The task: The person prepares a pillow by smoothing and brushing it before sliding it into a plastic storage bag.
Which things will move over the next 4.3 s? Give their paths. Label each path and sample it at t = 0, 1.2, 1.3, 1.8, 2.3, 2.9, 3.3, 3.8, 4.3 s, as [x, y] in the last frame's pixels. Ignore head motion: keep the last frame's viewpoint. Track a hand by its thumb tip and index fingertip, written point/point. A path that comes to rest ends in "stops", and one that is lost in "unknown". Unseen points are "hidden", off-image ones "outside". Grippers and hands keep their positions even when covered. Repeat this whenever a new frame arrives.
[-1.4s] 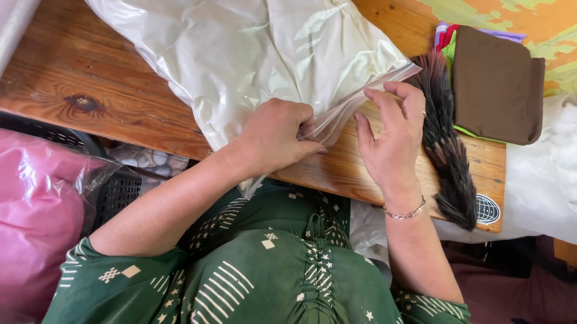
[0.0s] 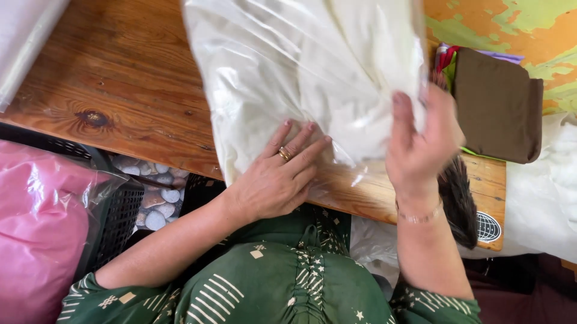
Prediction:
clear zip bag with white fabric: [307, 76] [340, 98] [339, 100] [340, 101] [338, 92] [332, 98] stops
left hand: [315, 180]/[309, 170] [358, 167]/[368, 86] [358, 178]/[371, 97] [343, 196]/[375, 130] [347, 176]/[376, 109] [323, 151]/[334, 152] [337, 193]/[321, 175] [332, 176]/[335, 179] [344, 187]/[336, 181]
right hand: [403, 97]/[416, 92] [358, 100]/[387, 63] [357, 98]/[387, 62] [378, 101]/[404, 64] [350, 130]/[373, 91] [352, 137]/[387, 94] [369, 199]/[368, 186] [369, 189]/[370, 187] [379, 177]/[377, 177]

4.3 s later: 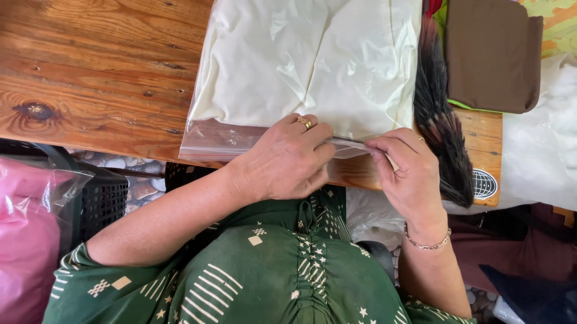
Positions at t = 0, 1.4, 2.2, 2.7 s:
clear zip bag with white fabric: [307, 63] [299, 51] stops
left hand: [330, 159]/[321, 153] [311, 139]/[317, 142] [309, 139]/[318, 139] [307, 137]/[314, 137]
right hand: [367, 144]/[365, 144] [337, 142]/[342, 145] stops

